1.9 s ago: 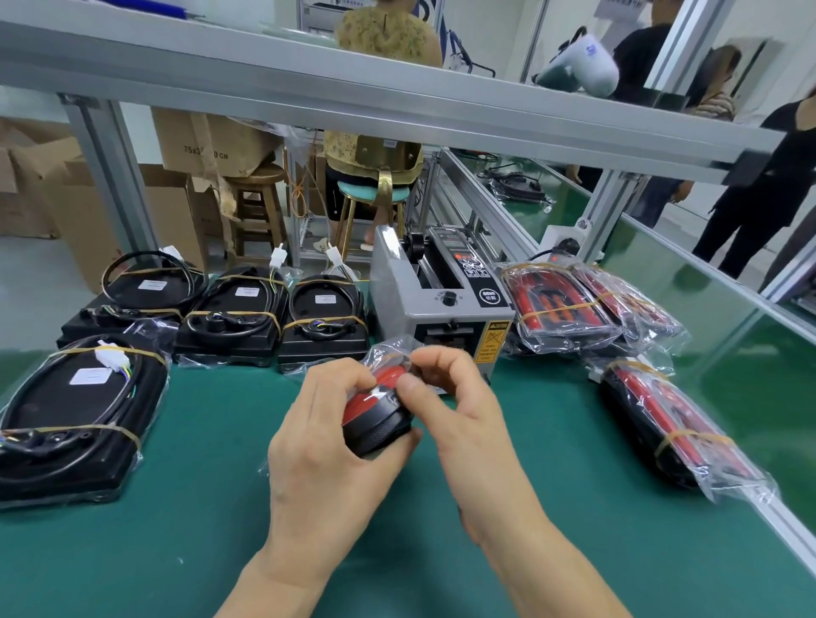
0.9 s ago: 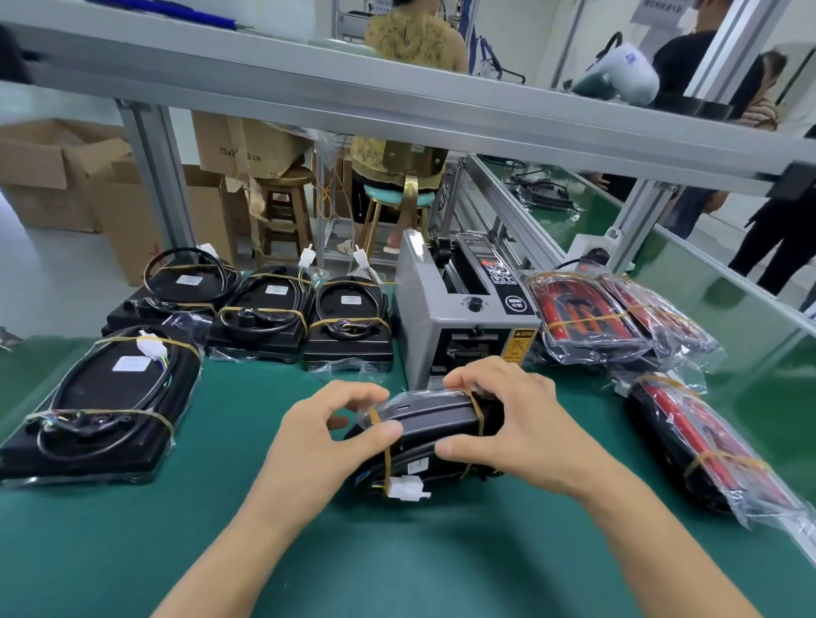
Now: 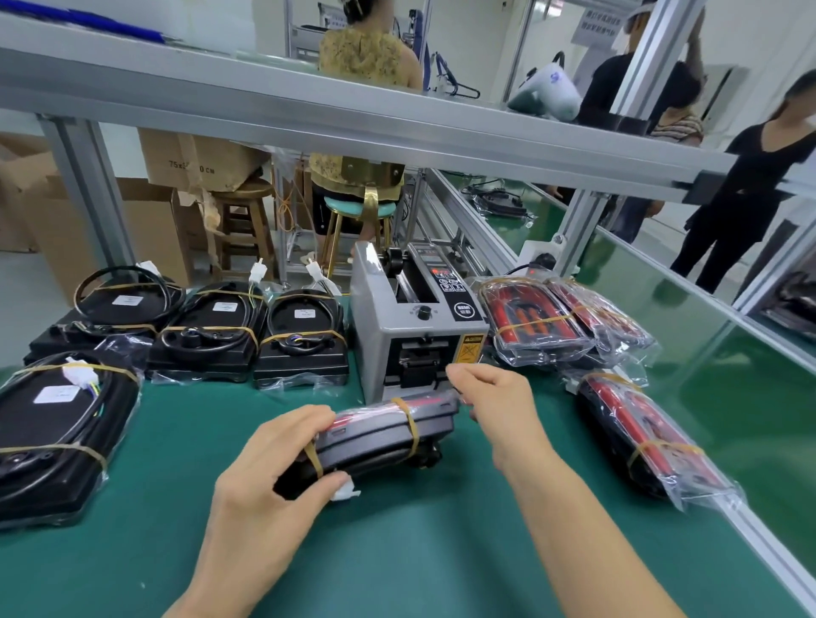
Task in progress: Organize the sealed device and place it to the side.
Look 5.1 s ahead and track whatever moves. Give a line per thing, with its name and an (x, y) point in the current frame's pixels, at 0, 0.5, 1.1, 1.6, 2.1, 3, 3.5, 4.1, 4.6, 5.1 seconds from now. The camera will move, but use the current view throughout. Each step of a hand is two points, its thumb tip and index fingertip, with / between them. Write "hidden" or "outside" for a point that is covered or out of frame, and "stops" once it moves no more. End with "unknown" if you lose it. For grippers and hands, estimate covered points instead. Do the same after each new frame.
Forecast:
bagged red and black device with cable and rubber bands: (370, 443) (362, 448) (358, 453) (362, 461) (357, 462) (362, 457) (352, 461) (342, 468) (343, 473) (343, 475)
left hand: (346, 487)/(336, 421) (339, 495)/(331, 430) (355, 497)/(337, 436) (361, 498)/(345, 447) (356, 492)/(343, 442) (352, 495)/(341, 442) (327, 509)/(303, 439) (404, 451)/(411, 386) (399, 498)/(421, 413) (397, 491)/(402, 426)
right hand: (446, 370)/(441, 373) (426, 354)/(434, 357) (339, 467)/(344, 477) (347, 465)/(344, 469) (345, 461)/(341, 467) (362, 453)/(380, 445) (392, 438)/(438, 398) (411, 440)/(412, 423) (398, 414)/(405, 423) (438, 363)/(436, 360)

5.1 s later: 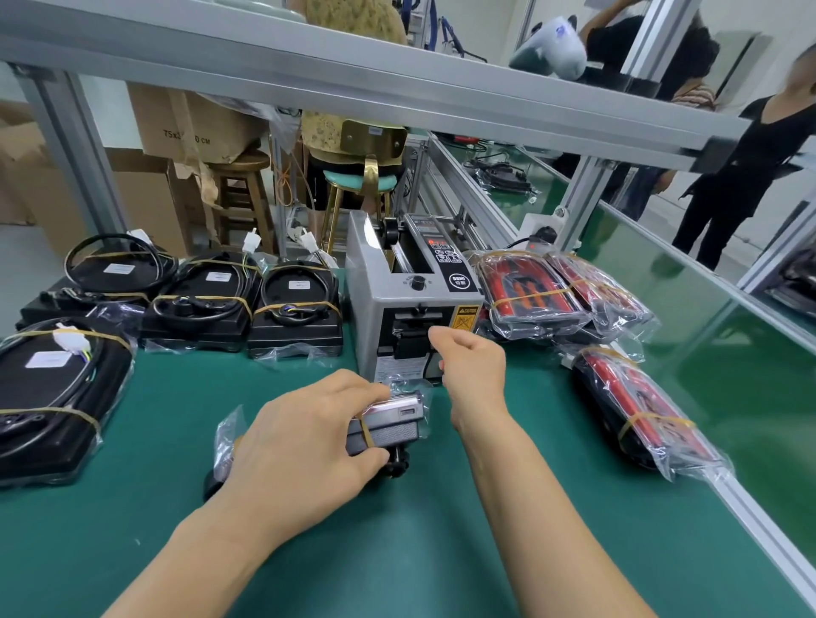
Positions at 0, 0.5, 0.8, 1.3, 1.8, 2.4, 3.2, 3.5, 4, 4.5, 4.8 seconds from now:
left hand: (384, 455)/(391, 393) (386, 455)/(393, 394) (388, 438)/(389, 382) (388, 428)/(384, 369) (386, 436)/(383, 381) (385, 441)/(381, 383) (389, 430)/(387, 373) (387, 436)/(385, 379) (386, 431)/(385, 376) stops
right hand: (431, 333)/(428, 330) (420, 327)/(434, 334) (410, 356)/(401, 362) (409, 391)/(395, 393) (406, 396)/(394, 410) (409, 398)/(394, 409) (414, 396)/(404, 408) (409, 394)/(404, 404) stops

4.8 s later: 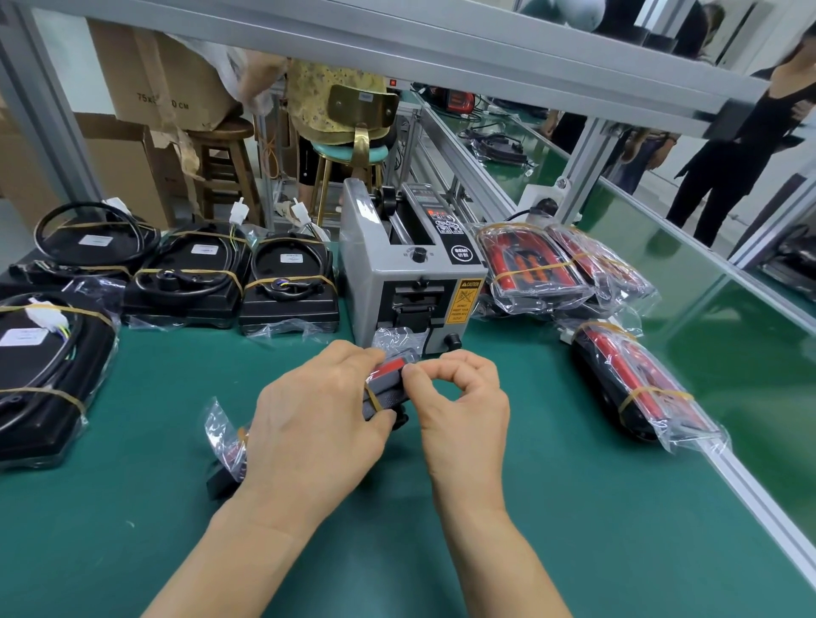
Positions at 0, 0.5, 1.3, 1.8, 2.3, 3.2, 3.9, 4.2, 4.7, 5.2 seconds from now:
bagged red and black device with cable and rubber bands: (320, 420) (321, 418) (325, 407) (361, 377) (370, 390) (353, 412) (302, 387) (326, 361) (332, 361) (348, 364)
left hand: (390, 404)/(388, 351) (386, 410)/(385, 357) (382, 401)/(389, 345) (343, 374)/(320, 295) (361, 372)/(355, 312) (362, 422)/(361, 320) (342, 399)/(325, 297) (350, 416)/(335, 311) (351, 418)/(340, 324) (372, 400)/(351, 324)
right hand: (406, 369)/(408, 375) (396, 370)/(405, 351) (415, 363)/(409, 348) (395, 396)/(408, 307) (382, 308)/(399, 320) (356, 323)/(358, 333) (427, 329)/(423, 332) (429, 300)/(428, 300) (424, 298)/(438, 304) (369, 339)/(354, 339)

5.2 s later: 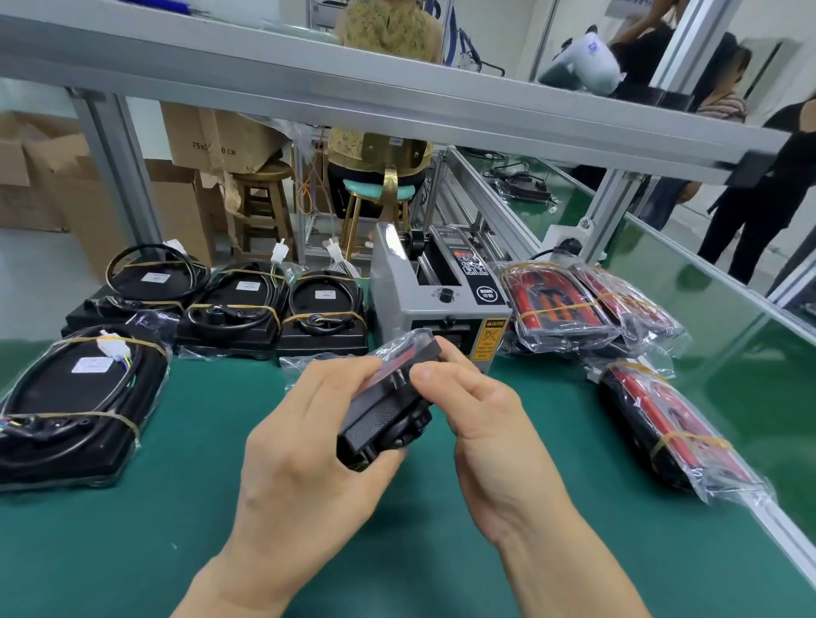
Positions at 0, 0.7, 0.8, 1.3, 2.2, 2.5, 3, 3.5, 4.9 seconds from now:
bagged red and black device with cable and rubber bands: (380, 401) (381, 400) (381, 400) (379, 399) (378, 401) (375, 404) (360, 405) (396, 417) (387, 443)
left hand: (401, 437)/(384, 364) (397, 438)/(382, 366) (399, 437)/(381, 366) (399, 435)/(384, 362) (392, 427)/(385, 383) (394, 434)/(385, 388) (385, 438)/(359, 370) (334, 466)/(329, 385) (346, 484)/(360, 389)
right hand: (401, 379)/(386, 378) (403, 385)/(386, 390) (401, 384)/(384, 389) (401, 382)/(386, 387) (388, 383)/(389, 400) (413, 375)/(423, 369) (391, 361)/(417, 324) (410, 462)/(429, 343) (446, 334)/(453, 341)

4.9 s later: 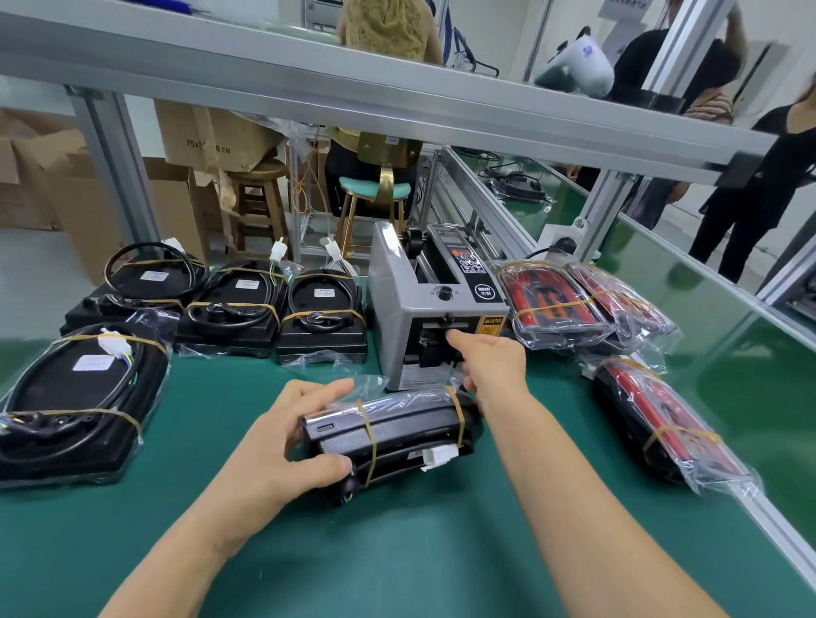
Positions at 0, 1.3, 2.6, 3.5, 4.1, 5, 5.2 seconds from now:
left hand: (350, 476)/(362, 384) (415, 479)/(372, 428) (414, 479)/(373, 430) (411, 488)/(374, 433) (415, 486)/(375, 436) (406, 479)/(369, 423) (408, 482)/(369, 425)
right hand: (445, 331)/(451, 338) (372, 439)/(370, 452) (382, 441)/(381, 447) (385, 446)/(381, 445) (389, 444)/(412, 404) (366, 443)/(402, 384) (399, 413)/(412, 379)

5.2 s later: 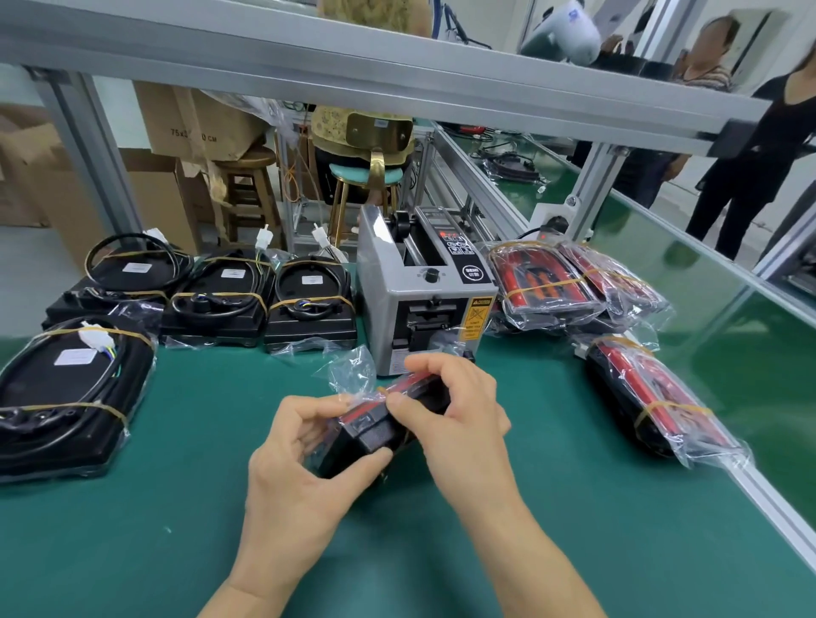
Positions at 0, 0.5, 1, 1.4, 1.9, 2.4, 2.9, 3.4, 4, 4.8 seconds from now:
bagged red and black device with cable and rubber bands: (383, 420) (378, 419) (380, 418) (378, 419) (379, 416) (378, 417) (373, 405) (371, 402) (370, 407) (367, 409)
left hand: (393, 465)/(353, 410) (331, 463)/(304, 397) (409, 407)/(410, 354) (401, 404)/(398, 360) (391, 373)/(392, 385) (409, 399)/(413, 386) (383, 437)/(393, 381) (397, 407)/(403, 351) (397, 407)/(403, 355) (392, 420)/(398, 367)
right hand: (385, 397)/(397, 362) (425, 434)/(437, 348) (424, 391)/(421, 390) (428, 389)/(412, 367) (425, 376)/(429, 386) (413, 362)/(410, 375) (437, 315)/(442, 316) (439, 330)/(439, 347) (416, 378)/(403, 383) (413, 379)/(403, 384)

